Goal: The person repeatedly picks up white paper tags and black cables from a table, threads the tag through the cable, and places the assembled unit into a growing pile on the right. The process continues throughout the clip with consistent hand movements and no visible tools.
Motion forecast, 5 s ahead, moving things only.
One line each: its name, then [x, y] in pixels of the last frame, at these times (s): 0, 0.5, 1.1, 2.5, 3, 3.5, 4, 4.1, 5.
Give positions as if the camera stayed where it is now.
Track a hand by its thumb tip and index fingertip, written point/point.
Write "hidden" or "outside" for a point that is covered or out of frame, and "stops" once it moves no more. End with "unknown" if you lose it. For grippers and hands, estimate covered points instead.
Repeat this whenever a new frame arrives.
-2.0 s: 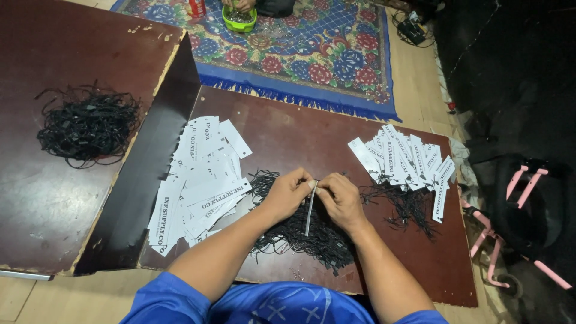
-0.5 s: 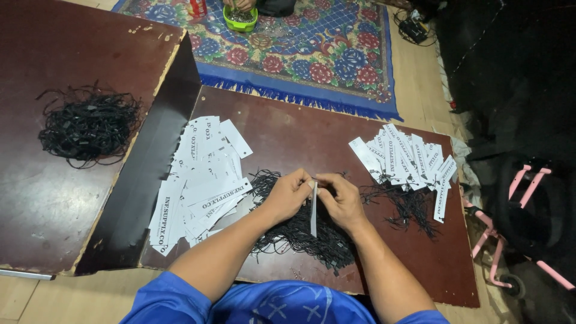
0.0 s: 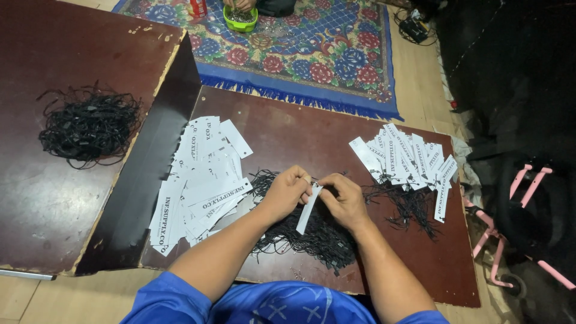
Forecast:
white paper tag: [309, 209] [310, 192] [335, 159] [336, 154] [336, 154] [350, 146] [351, 145] [351, 145] [363, 141]
black cord with plastic lock: [315, 181] [306, 175] [317, 178] [317, 172] [317, 172] [318, 165] [318, 163] [318, 163] [325, 166]
left hand: [308, 179]/[311, 184] [295, 165]/[293, 167] [304, 181]/[302, 183] [307, 175]/[303, 176] [303, 173]/[304, 174] [294, 164]/[302, 167] [291, 160]/[298, 164] [291, 161]/[298, 165] [295, 169]/[299, 173]
right hand: [319, 188]/[318, 182] [326, 184]/[325, 184] [335, 176]/[336, 176] [332, 176]/[331, 173] [335, 174]/[333, 173] [345, 169]/[345, 169] [347, 169]/[347, 168] [347, 169]/[347, 168] [361, 165]/[360, 165]

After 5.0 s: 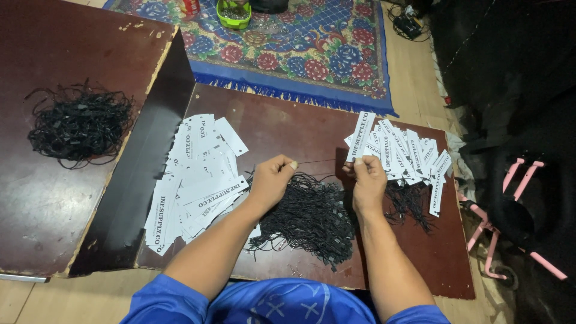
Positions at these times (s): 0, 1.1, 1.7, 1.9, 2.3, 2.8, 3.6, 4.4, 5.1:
white paper tag: [360, 137] [429, 154] [430, 158] [433, 160] [432, 155] [432, 155] hidden hidden hidden
black cord with plastic lock: [322, 162] [380, 186] hidden hidden hidden hidden hidden hidden hidden
left hand: [292, 165]/[296, 169] [306, 182]/[309, 178] [303, 176]/[306, 174] [302, 175]/[304, 173] [300, 173]/[303, 171] [300, 173]/[303, 170] [297, 171]/[299, 169] [301, 178]/[300, 178] [303, 186]/[306, 178]
right hand: [358, 160]/[357, 161] [420, 169]/[416, 169] [430, 179]/[427, 180] [429, 182]/[427, 182] [419, 177]/[425, 173] [395, 166]/[408, 156] [406, 194]/[408, 200] [371, 196]/[365, 191] [377, 197]/[373, 192]

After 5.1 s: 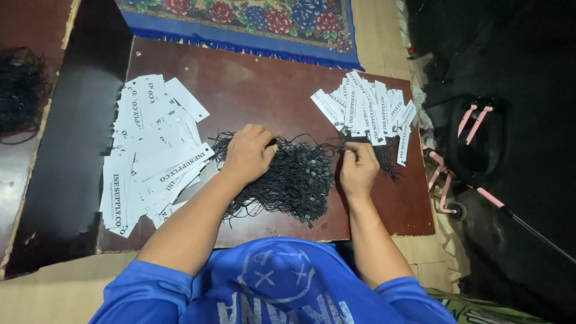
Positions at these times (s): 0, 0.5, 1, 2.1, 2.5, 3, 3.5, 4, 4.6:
right hand: [350, 151]/[345, 146] [322, 150]/[317, 144] [351, 164]/[348, 158] [372, 156]/[370, 156] [382, 159]/[384, 156] [368, 159]/[369, 156] [333, 156]/[328, 148] [309, 149]/[304, 142] [323, 142]/[317, 135]

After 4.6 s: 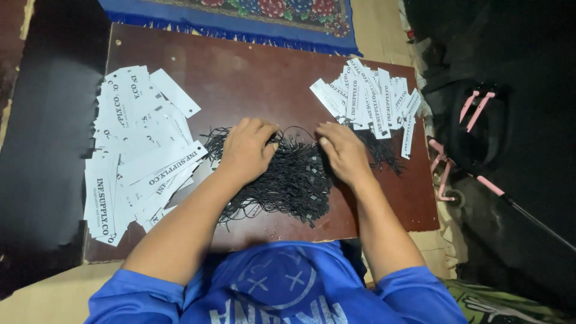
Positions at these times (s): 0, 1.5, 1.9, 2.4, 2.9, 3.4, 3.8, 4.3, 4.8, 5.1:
left hand: [274, 145]/[276, 131] [311, 191]/[308, 158] [312, 187]/[308, 154] [304, 162]/[300, 136] [295, 150]/[293, 150] [298, 155]/[297, 151] [277, 129]/[278, 133] [264, 123]/[266, 128] [266, 128]/[267, 132] [268, 129]/[270, 133]
right hand: [323, 138]/[316, 130] [350, 150]/[353, 144] [342, 151]/[340, 144] [326, 142]/[329, 144] [305, 145]/[305, 143] [305, 149]/[303, 147] [331, 141]/[330, 136] [335, 143]/[325, 143] [340, 150]/[333, 148] [338, 165]/[326, 160]

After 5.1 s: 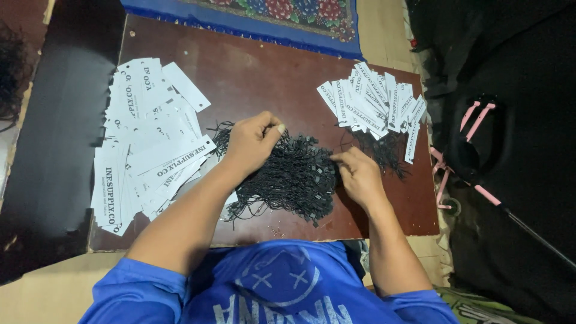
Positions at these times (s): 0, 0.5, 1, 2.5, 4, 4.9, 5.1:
white paper tag: hidden hidden hidden hidden [154, 93] [168, 86] [197, 99]
black cord with plastic lock: [328, 157] [287, 133] [289, 115] [285, 136] [296, 133] stops
left hand: [278, 127]/[279, 131] [285, 132]/[287, 133] [264, 116]/[263, 118] [280, 135]/[286, 129] [177, 104]/[142, 92] [159, 87]/[159, 84] [188, 95]/[167, 66]
right hand: [343, 166]/[331, 161] [284, 144]/[277, 123] [317, 118]/[310, 109] [291, 135]/[288, 138] [296, 127]/[295, 130] stops

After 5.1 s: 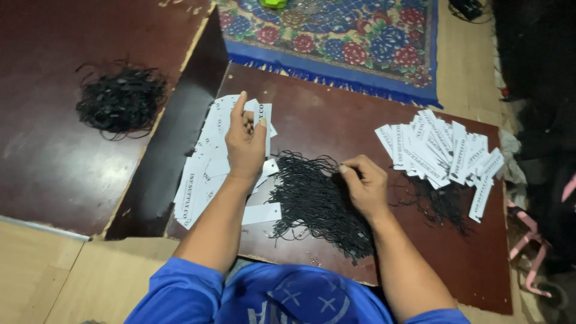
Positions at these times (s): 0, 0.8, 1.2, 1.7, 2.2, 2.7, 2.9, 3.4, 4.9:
white paper tag: [264, 128] [343, 169] [332, 175] [333, 171] [334, 175] [325, 183] [324, 184] [325, 182] [383, 128]
black cord with plastic lock: [340, 167] [362, 160] [361, 157] [351, 162] [350, 163] [344, 165] [344, 166] [341, 167] [347, 158]
left hand: [257, 124]/[247, 101] [333, 163]/[331, 151] [337, 166]/[339, 167] [341, 164]/[348, 152] [345, 172]/[351, 155] [337, 162]/[340, 162] [337, 162]/[338, 164] [335, 161]/[336, 168] [317, 154]/[314, 155]
right hand: [343, 165]/[341, 166] [362, 157]/[360, 156] [366, 154]/[362, 156] [353, 159]/[350, 162] [352, 159]/[352, 162] [342, 167]/[343, 170] [342, 167]/[343, 171] [341, 169]/[345, 161] [383, 152]/[383, 144]

